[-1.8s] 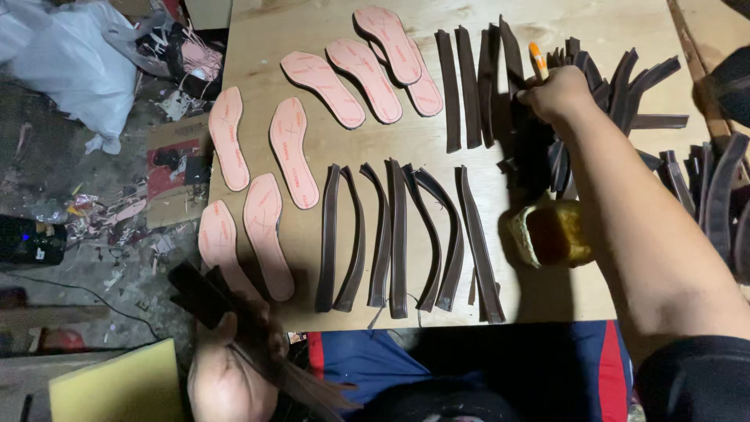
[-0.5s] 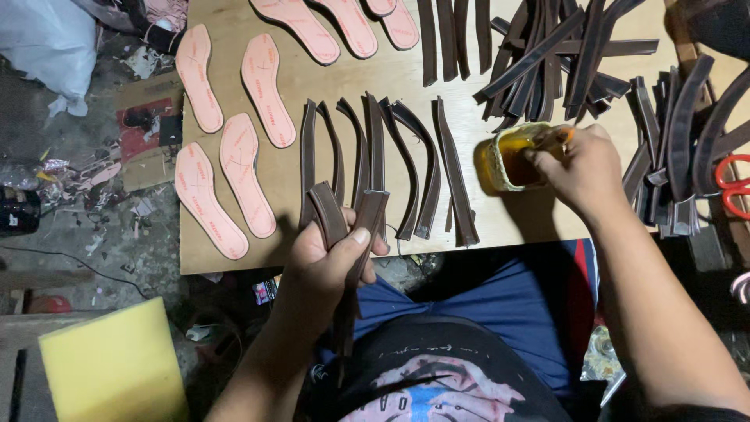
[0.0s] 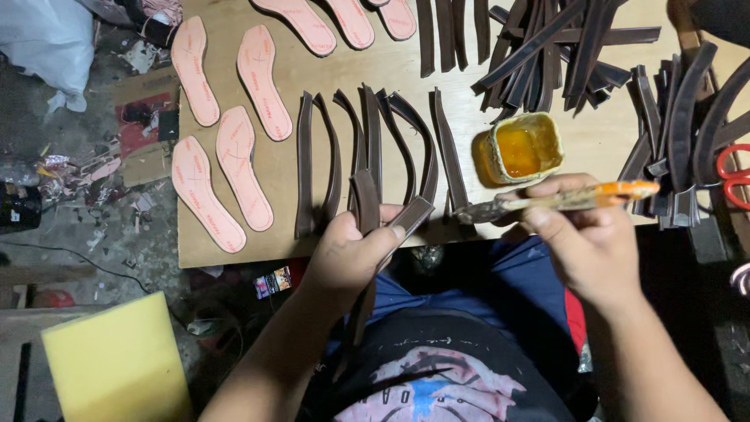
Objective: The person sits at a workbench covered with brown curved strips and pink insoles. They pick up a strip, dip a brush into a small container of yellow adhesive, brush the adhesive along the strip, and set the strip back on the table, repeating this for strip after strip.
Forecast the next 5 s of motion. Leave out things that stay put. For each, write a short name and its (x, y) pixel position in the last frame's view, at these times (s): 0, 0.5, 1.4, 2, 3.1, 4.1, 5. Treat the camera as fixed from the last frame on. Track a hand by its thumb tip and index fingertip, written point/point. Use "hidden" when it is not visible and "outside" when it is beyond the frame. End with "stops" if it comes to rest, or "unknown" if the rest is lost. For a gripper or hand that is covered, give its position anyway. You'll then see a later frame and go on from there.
orange-handled glue brush: (557, 202) (510, 238) (525, 175) (489, 260) (522, 254) (526, 239) (544, 235)
brown curved strip: (389, 249) (391, 249) (461, 188) (323, 151) (360, 150) (358, 131) (358, 131)
brown curved strip: hidden hidden hidden hidden hidden (356, 254) (409, 261)
brown curved strip: (367, 217) (371, 217) (403, 237) (348, 198) (295, 176) (354, 267) (418, 275)
left hand: (400, 232)/(415, 219) (406, 229)/(426, 221) (445, 263)/(437, 244) (387, 196)/(383, 204) (310, 189)/(311, 184) (386, 216)/(403, 211) (426, 261)/(442, 260)
right hand: (534, 212)/(533, 194) (476, 234)/(491, 221) (469, 213)/(521, 161) (475, 270)/(460, 244) (505, 256)/(496, 241) (522, 242)/(506, 230) (508, 250)/(534, 230)

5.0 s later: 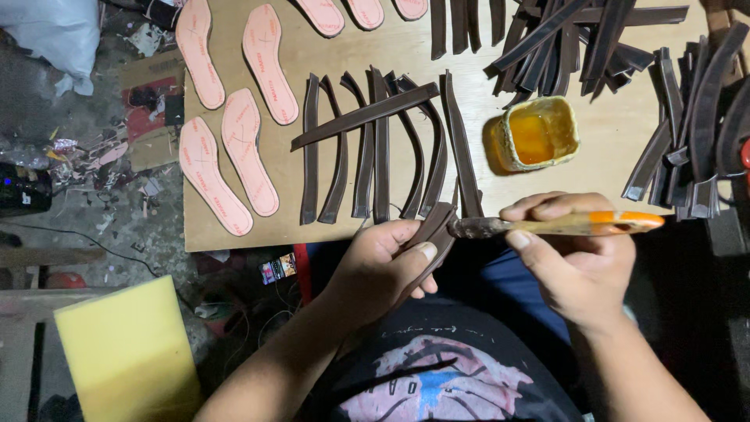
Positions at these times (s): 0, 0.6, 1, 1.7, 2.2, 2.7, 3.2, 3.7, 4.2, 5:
orange-handled glue brush: (557, 224) (591, 227) (543, 208) (504, 203) (531, 216) (496, 317) (488, 230) (570, 209) (590, 206) (530, 229)
brown curved strip: (416, 249) (457, 320) (471, 357) (471, 357) (471, 357) (471, 357) (427, 258) (425, 254) (428, 237) (404, 177)
brown curved strip: (424, 263) (435, 253) (439, 268) (444, 272) (421, 271) (399, 266) (394, 231) (386, 223) (385, 229) (361, 191)
left hand: (433, 249)/(450, 248) (451, 265)/(467, 255) (453, 269)/(463, 264) (456, 276)/(464, 275) (432, 255)/(442, 261) (404, 240)/(412, 245) (435, 238)/(447, 240) (431, 238)/(433, 230) (433, 250)/(420, 233) (417, 194)/(410, 185)
right hand: (517, 239)/(546, 219) (554, 242)/(582, 223) (528, 228)/(545, 181) (488, 234)/(496, 191) (515, 233)/(509, 217) (481, 344)/(467, 333) (450, 256)/(451, 240) (517, 216)/(522, 195) (546, 212)/(547, 193) (496, 208)/(500, 192)

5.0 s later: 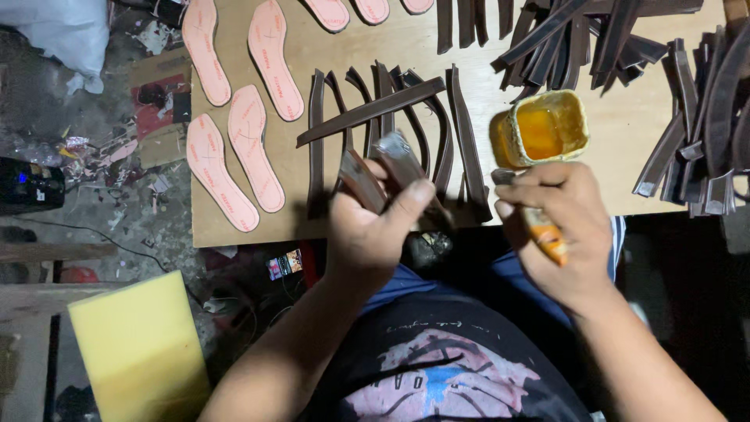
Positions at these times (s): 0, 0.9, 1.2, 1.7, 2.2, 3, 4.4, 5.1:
orange-handled glue brush: (537, 225) (470, 225) (470, 234) (493, 223) (579, 237) (506, 266) (392, 133) (485, 220)
brown curved strip: (408, 173) (404, 154) (414, 181) (425, 129) (354, 149) (350, 151) (362, 143) (378, 137)
brown curved strip: (366, 188) (384, 206) (375, 206) (367, 178) (325, 171) (316, 169) (323, 237) (328, 207)
left hand: (422, 190)/(415, 181) (334, 137)/(358, 134) (289, 125)/(319, 115) (445, 220)/(450, 213) (402, 186)/(413, 178) (394, 181)/(400, 172) (382, 237)/(378, 219) (378, 207)/(374, 197)
right hand: (502, 204)/(506, 188) (452, 252)/(450, 241) (453, 267)/(441, 252) (461, 233)/(476, 220) (524, 241)/(529, 220) (475, 266)/(475, 253) (421, 128)/(419, 125) (458, 232)/(454, 220)

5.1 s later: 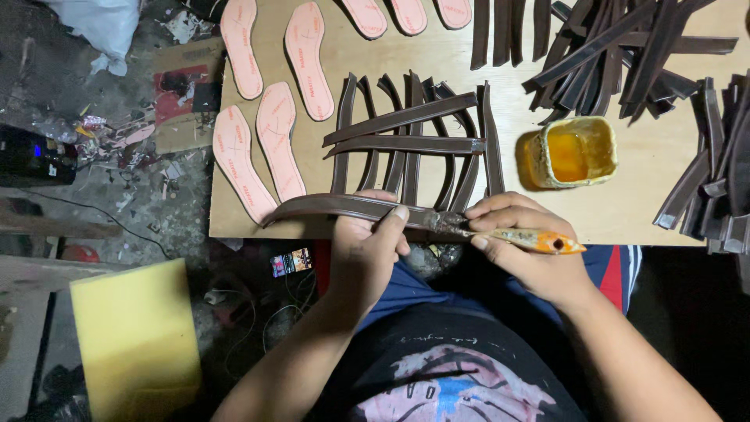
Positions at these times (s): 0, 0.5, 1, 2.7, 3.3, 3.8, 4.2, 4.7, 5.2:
orange-handled glue brush: (510, 236) (515, 254) (579, 260) (593, 275) (597, 72) (525, 98) (681, 173) (608, 143) (608, 211)
brown curved strip: (357, 207) (356, 207) (383, 170) (411, 165) stops
brown curved strip: (589, 47) (589, 47) (589, 47) (589, 47) (589, 47) (562, 56) (422, 242) (383, 207) (452, 224)
left hand: (402, 213)/(398, 202) (411, 214)/(405, 204) (435, 187)/(435, 182) unknown
right hand: (482, 245)/(479, 233) (492, 254)/(494, 243) (546, 258)/(548, 248) (567, 271)/(565, 263) (592, 95)/(597, 63) (560, 108)/(555, 82) (613, 185)/(603, 154) (594, 151)/(603, 138) (570, 224)/(578, 201)

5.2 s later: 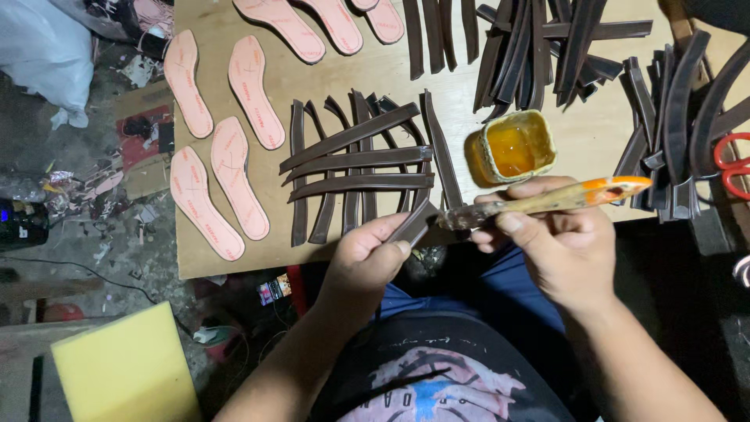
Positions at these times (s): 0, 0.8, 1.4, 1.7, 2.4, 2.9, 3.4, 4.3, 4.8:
orange-handled glue brush: (545, 202) (534, 218) (482, 218) (528, 268) (497, 267) (513, 254) (557, 246) (620, 78) (563, 53)
brown curved strip: (407, 234) (406, 225) (390, 199) (310, 190) (303, 191) (308, 177) (265, 199) (263, 199) (258, 199)
brown curved strip: (575, 47) (575, 47) (575, 47) (575, 47) (575, 47) (575, 47) (575, 47) (575, 47) (581, 16)
left hand: (404, 249)/(427, 221) (408, 241)/(416, 228) (455, 281)/(459, 247) (390, 223)/(390, 216) (383, 225)/(383, 217) (363, 227)/(366, 217) (283, 236)/(282, 226) (275, 241)/(267, 248) (272, 251)/(265, 251)
right hand: (513, 219)/(518, 195) (499, 206)/(513, 194) (452, 254)/(481, 202) (498, 264)/(486, 242) (466, 262)/(461, 255) (484, 254)/(480, 247) (530, 243)/(525, 236) (611, 107)/(604, 84) (550, 84)/(573, 83)

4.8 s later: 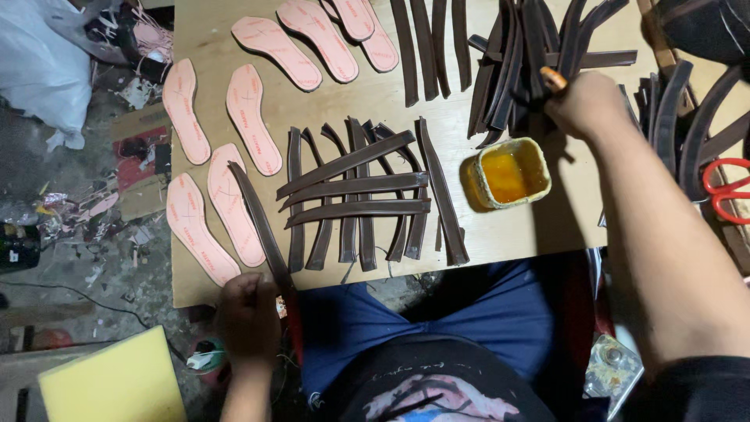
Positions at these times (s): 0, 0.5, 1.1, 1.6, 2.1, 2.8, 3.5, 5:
orange-handled glue brush: (553, 80) (486, 268) (530, 296) (524, 287) (508, 274) (521, 242) (500, 269) (625, 283)
brown curved strip: (570, 47) (348, 221) (312, 271) (308, 271) (289, 278) (371, 261) (369, 275) (463, 195)
left hand: (268, 278)/(261, 277) (426, 269)/(428, 254) (383, 264)/(383, 252) (384, 270)/(384, 258) (377, 275)/(381, 261) (377, 281)/(396, 258) (385, 289)/(409, 263) (448, 139)/(436, 120)
right hand: (541, 109)/(564, 108) (463, 280)/(452, 267) (506, 306)/(509, 295) (496, 292)/(500, 281) (484, 282)/(488, 271) (499, 256)/(502, 229) (466, 270)/(476, 253) (606, 282)/(611, 268)

